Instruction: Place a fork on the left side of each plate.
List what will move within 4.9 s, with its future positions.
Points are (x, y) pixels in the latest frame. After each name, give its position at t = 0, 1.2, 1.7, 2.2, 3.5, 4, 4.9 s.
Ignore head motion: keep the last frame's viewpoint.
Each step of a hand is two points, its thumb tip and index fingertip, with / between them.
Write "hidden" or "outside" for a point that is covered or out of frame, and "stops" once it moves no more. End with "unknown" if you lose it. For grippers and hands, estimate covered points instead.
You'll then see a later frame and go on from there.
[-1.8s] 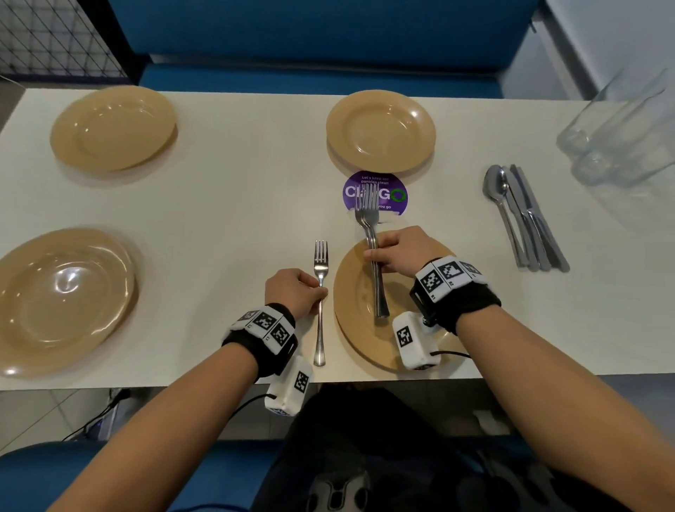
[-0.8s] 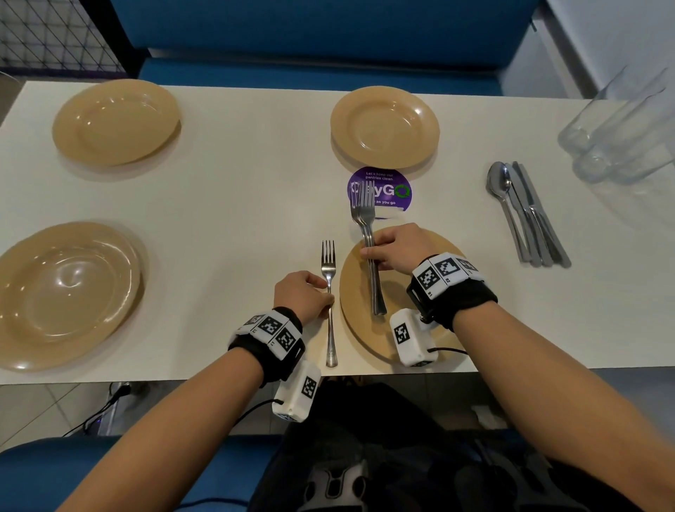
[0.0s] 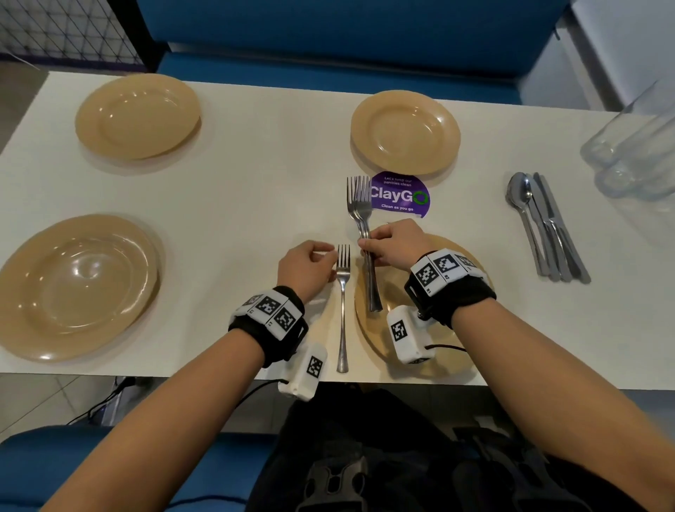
bunch of silver forks: (366, 243) (62, 203) (70, 216) (55, 224) (65, 153) hidden hidden
silver fork: hidden hidden hidden hidden hidden (329, 133) (479, 143)
silver fork: hidden hidden hidden hidden hidden (285, 134) (408, 133)
left hand: (334, 250)/(334, 247) (2, 260)/(2, 262) (9, 269)/outside (3, 284)/outside (56, 154)/(80, 179) (279, 149)/(294, 163) (404, 138)/(416, 148)
right hand: (358, 240)/(360, 241) (53, 202)/(56, 205) (55, 214)/(68, 217) (44, 223)/(47, 223) (69, 159)/(53, 157) (308, 137)/(307, 150) (474, 149)/(477, 145)

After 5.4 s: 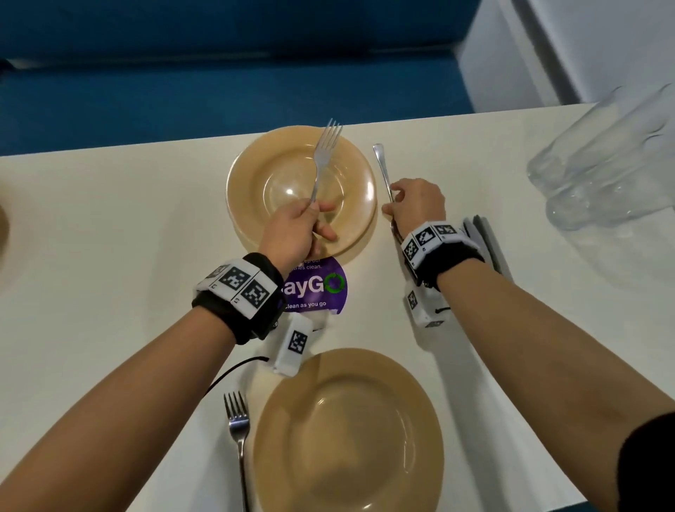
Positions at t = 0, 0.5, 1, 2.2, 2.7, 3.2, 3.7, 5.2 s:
silver fork: (391, 196) (383, 182) (384, 184) (382, 181) stops
silver fork: (315, 190) (309, 184) (302, 184) (299, 181) (299, 182) (275, 183) (70, 273) outside
left hand: (313, 201)/(332, 205) (305, 196)/(325, 199) (299, 195)/(318, 197) (296, 192)/(316, 194) (295, 192)/(315, 195) (274, 195)/(294, 196) (85, 263)/(67, 280) (13, 238)/(30, 232)
right hand: (393, 203)/(393, 192) (394, 190)/(383, 192) (398, 193)/(386, 191) (394, 188)/(383, 181) (393, 190)/(380, 185) (362, 160)/(364, 146) (108, 262)/(117, 254) (40, 236)/(42, 225)

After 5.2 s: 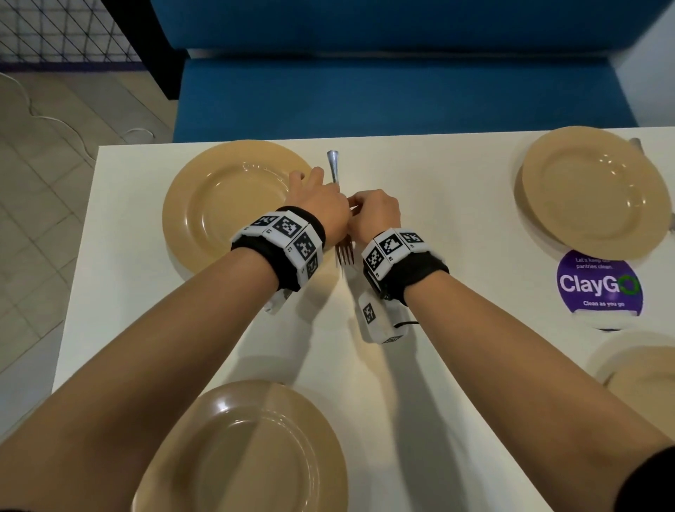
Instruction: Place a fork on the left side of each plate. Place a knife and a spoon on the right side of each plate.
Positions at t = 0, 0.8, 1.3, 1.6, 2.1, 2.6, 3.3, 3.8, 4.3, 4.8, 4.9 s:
left hand: (340, 216)/(338, 211) (338, 211)/(332, 206) (336, 209)/(334, 203) (347, 184)/(358, 161) (549, 229)/(534, 200) outside outside outside outside outside outside
right hand: (351, 215)/(343, 205) (349, 216)/(339, 205) (352, 212)/(341, 204) (352, 213)/(358, 206) (587, 256)/(596, 235) outside outside outside outside outside outside

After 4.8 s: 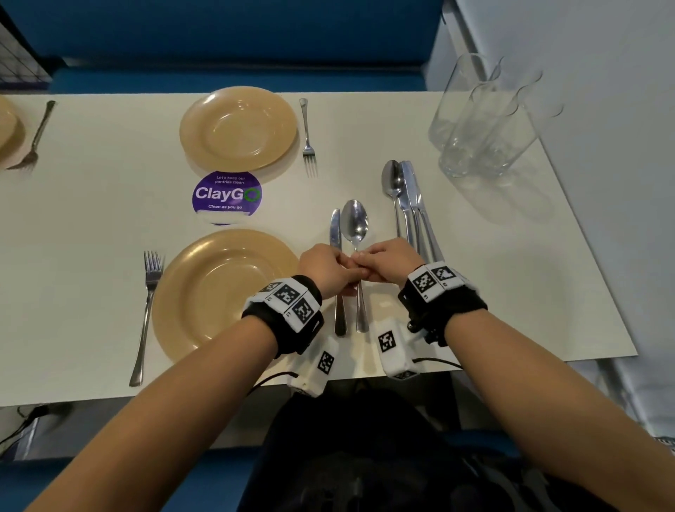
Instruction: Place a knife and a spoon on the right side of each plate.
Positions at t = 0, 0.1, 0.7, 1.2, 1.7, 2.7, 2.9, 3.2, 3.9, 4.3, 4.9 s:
silver table knife: (337, 272) (338, 272) (327, 289) (319, 296) (320, 297) (294, 284) stops
silver spoon: (358, 264) (369, 267) (348, 293) (335, 297) (336, 298) (333, 288) stops
silver table knife: hidden hidden hidden hidden hidden hidden hidden hidden (436, 202) (370, 169) (97, 211)
silver spoon: hidden hidden hidden hidden hidden hidden hidden hidden (396, 210) (329, 184) (57, 192)
left hand: (368, 270)/(356, 273) (362, 270)/(343, 266) (330, 298)/(322, 287) (321, 307)/(316, 298) (322, 307)/(318, 307) (324, 301)/(316, 298) (339, 267)/(332, 248) (398, 214)/(386, 206) (394, 217)/(392, 228) (330, 187)/(333, 199) (62, 195)/(61, 198)
right hand: (354, 258)/(354, 263) (363, 260)/(364, 267) (337, 293)/(346, 287) (326, 299)/(332, 289) (332, 303)/(339, 288) (334, 294)/(342, 283) (364, 258)/(371, 249) (427, 214)/(430, 211) (427, 212)/(434, 219) (365, 168)/(349, 182) (118, 223)/(123, 216)

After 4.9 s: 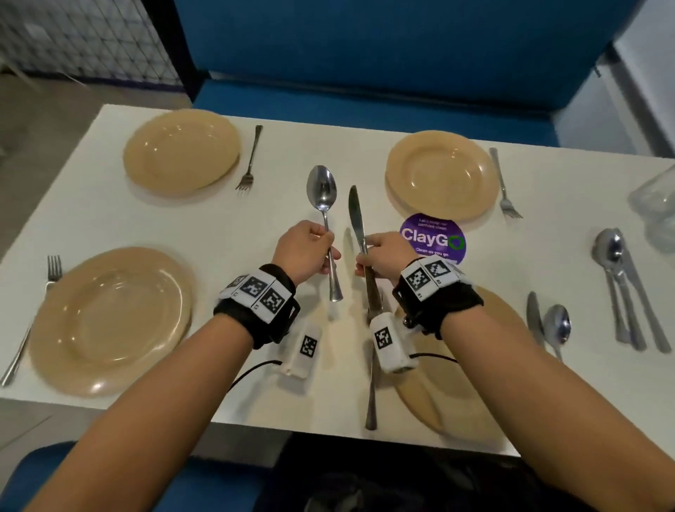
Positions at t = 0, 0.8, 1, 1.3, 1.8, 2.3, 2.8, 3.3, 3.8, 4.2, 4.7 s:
silver table knife: (365, 253) (207, 300) (208, 309) (211, 309) (218, 302) (211, 322) (197, 334) stops
silver spoon: (327, 230) (200, 248) (202, 262) (215, 271) (256, 307) (242, 328) (224, 334) (219, 335) stops
left hand: (330, 233)/(330, 236) (206, 245)/(208, 250) (211, 260)/(209, 265) (222, 271)/(218, 275) (232, 317)/(224, 294) (225, 334)/(215, 312) (206, 344)/(204, 331) (208, 340)/(204, 326) (202, 339)/(203, 331) stops
right hand: (361, 262)/(354, 253) (220, 311)/(226, 294) (222, 315)/(231, 299) (226, 254)/(228, 275) (259, 300)/(256, 302) (236, 323)/(249, 314) (223, 331)/(234, 320) (218, 336)/(229, 320) stops

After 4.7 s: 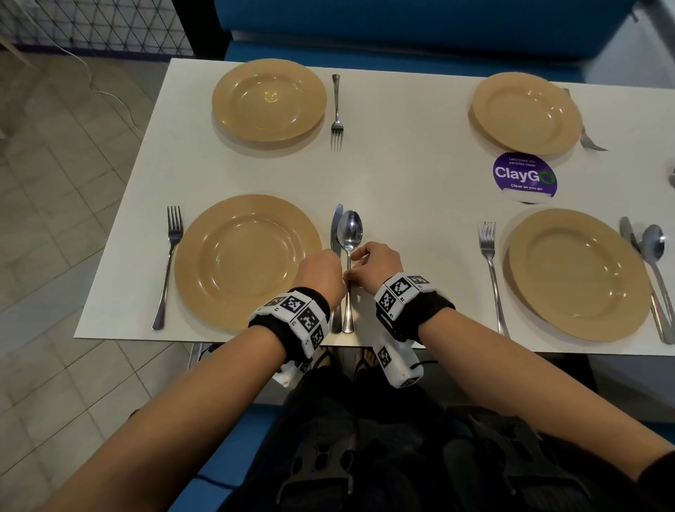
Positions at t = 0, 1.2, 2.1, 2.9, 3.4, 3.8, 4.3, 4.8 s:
silver table knife: hidden hidden outside outside (647, 110) (476, 116) (453, 110) (447, 127)
silver spoon: hidden hidden outside outside (611, 129) (446, 103) (389, 88) (418, 102)
left hand: (337, 273)/(332, 267) (417, 202)/(414, 187) outside outside (606, 128)/(596, 136) (446, 104)/(443, 114) (387, 85)/(394, 92) (414, 98)/(419, 107)
right hand: (347, 273)/(353, 258) (430, 195)/(438, 188) outside outside (626, 126)/(625, 121) (465, 127)/(465, 114) (447, 106)/(447, 108) (441, 120)/(450, 122)

